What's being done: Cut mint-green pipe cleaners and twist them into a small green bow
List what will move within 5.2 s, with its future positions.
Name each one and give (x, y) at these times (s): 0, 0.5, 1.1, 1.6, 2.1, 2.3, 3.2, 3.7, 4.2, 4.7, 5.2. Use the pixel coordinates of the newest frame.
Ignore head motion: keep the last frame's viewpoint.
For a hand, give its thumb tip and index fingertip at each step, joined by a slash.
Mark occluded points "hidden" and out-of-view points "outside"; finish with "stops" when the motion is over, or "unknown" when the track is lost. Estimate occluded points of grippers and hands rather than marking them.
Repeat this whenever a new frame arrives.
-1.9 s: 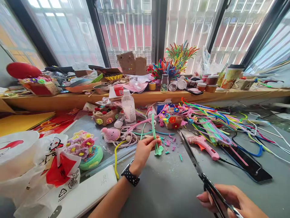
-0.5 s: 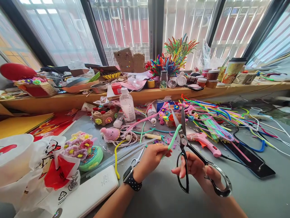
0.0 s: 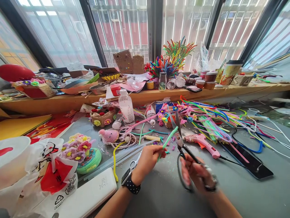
large black-handled scissors: (182, 145) (211, 163) (226, 187) (226, 187) (213, 165) (211, 166) (215, 171) stops
mint-green pipe cleaners: (168, 140) (160, 137) (161, 136) (158, 134) (162, 135) (161, 133) (155, 137) (157, 135) (150, 135) stops
left hand: (164, 150)/(169, 155) (164, 145)/(165, 145) (164, 143)/(162, 144) (160, 140)/(160, 142) (163, 142)/(162, 143) (161, 141)/(161, 142) (154, 135)/(153, 140) (158, 139)/(158, 142) (153, 137)/(150, 133) (152, 137)/(151, 133) (153, 137)/(153, 134)
right hand: (193, 162)/(183, 166) (212, 181)/(221, 184) (188, 151)/(187, 154) (187, 150)/(188, 151) (209, 165)/(209, 165) (211, 169)/(210, 168) (169, 128)/(167, 130) (172, 127)/(169, 126) (165, 135)/(160, 133) (163, 139)/(156, 137) (163, 139)/(156, 138)

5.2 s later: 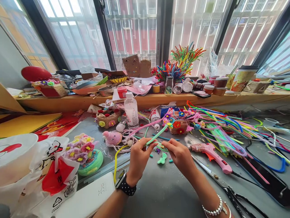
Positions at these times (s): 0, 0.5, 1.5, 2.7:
mint-green pipe cleaners: (155, 139) (155, 139) (156, 141) (165, 146)
left hand: (157, 143)/(158, 140) (155, 142)/(157, 142) (154, 141)/(155, 144) (161, 152)/(163, 158)
right hand: (168, 146)/(160, 145) (167, 147)/(159, 144) (165, 149)/(162, 145) (169, 145)/(168, 146)

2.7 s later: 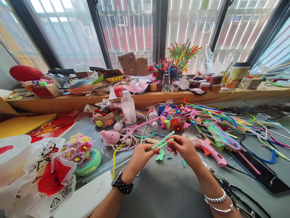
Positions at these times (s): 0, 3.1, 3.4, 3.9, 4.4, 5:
large black-handled scissors: (221, 182) (183, 170) (180, 164) stops
mint-green pipe cleaners: (162, 143) (160, 142) (167, 148) stops
left hand: (159, 149)/(161, 155) (163, 149)/(163, 155) (167, 155)/(167, 159) (167, 153)/(167, 160) stops
right hand: (167, 141)/(165, 143) (222, 208)/(193, 213) (207, 198)/(182, 193) (206, 190)/(186, 193) (209, 195)/(188, 197) (201, 194)/(185, 196)

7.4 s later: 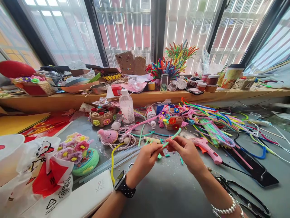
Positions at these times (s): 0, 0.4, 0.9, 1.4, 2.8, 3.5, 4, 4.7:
mint-green pipe cleaners: (169, 140) (170, 145) (163, 142) (161, 145) (163, 145) (165, 148) (163, 151) (162, 155)
left hand: (163, 148)/(167, 154) (161, 146)/(164, 147) (160, 146)/(159, 138) (161, 147)/(161, 142) (157, 145)/(161, 142) (162, 150)/(161, 150) (161, 148)/(161, 147) (156, 147)/(159, 145)
right hand: (169, 141)/(167, 144) (175, 137)/(173, 137) (169, 144)/(165, 144) (167, 147)/(162, 148) (167, 148)/(164, 147) (168, 151)/(162, 146) (168, 146)/(165, 151) (163, 152)/(164, 161)

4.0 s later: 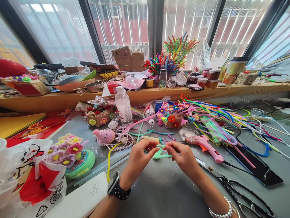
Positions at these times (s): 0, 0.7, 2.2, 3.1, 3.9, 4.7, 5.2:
mint-green pipe cleaners: (162, 151) (159, 156) (161, 150) (141, 135) (128, 133) (133, 135) (135, 135)
small silver scissors: hidden hidden hidden hidden (134, 161) (162, 165) (170, 200)
left hand: (159, 148)/(159, 147) (154, 148)/(157, 145) (163, 153)/(160, 140) (148, 136)/(152, 140) (136, 130)/(137, 131) (144, 135)/(144, 133) (144, 135)/(145, 134)
right hand: (166, 146)/(164, 151) (161, 153)/(162, 162) (165, 150)/(163, 155) (171, 146)/(172, 151) (133, 180)/(132, 173) (170, 176)/(161, 178) (180, 195)/(172, 192)

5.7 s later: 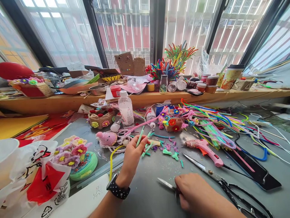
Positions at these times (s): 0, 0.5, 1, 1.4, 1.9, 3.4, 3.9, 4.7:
mint-green pipe cleaners: (140, 138) (143, 141) (150, 145) (152, 146) (151, 146) (165, 152) stops
small silver scissors: (171, 187) (164, 153) (164, 155) (164, 155) (164, 155) (164, 161) stops
left hand: (148, 138)/(148, 139) (150, 140)/(150, 143) (157, 145)/(157, 146) (157, 145)/(158, 146) (157, 145)/(157, 146) (163, 150)/(165, 152) (161, 155)/(165, 148) (159, 152)/(162, 148)
right hand: (185, 191)/(179, 191) (163, 156)/(167, 160) (159, 162)/(166, 168) (158, 162)/(169, 169) (160, 160)/(171, 171) (170, 149)/(169, 151) stops

